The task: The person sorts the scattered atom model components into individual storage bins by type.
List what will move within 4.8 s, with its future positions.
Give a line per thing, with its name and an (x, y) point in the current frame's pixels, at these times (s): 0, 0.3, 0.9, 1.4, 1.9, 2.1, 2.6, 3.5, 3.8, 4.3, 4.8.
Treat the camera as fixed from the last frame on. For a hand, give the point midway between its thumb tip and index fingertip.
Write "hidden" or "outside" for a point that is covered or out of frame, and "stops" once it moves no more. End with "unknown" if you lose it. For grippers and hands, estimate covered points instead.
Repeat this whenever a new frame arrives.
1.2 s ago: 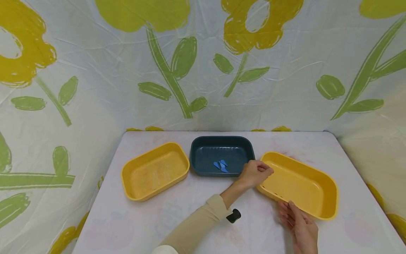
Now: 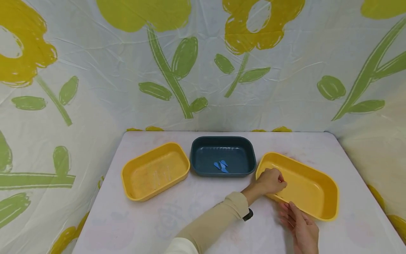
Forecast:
small red model piece: hidden (282, 183) (283, 190) (284, 196) (295, 204) (295, 204) (295, 204) hidden hidden hidden hidden
left hand: (290, 184) (289, 189) (290, 192) (291, 190) (289, 182) (287, 181) (283, 180) (261, 175) (250, 173) (230, 168) (210, 165)
right hand: (295, 201) (294, 201) (295, 201) (296, 202) (295, 201) (295, 202) (292, 201) (293, 193) (294, 190) (291, 184) (294, 181)

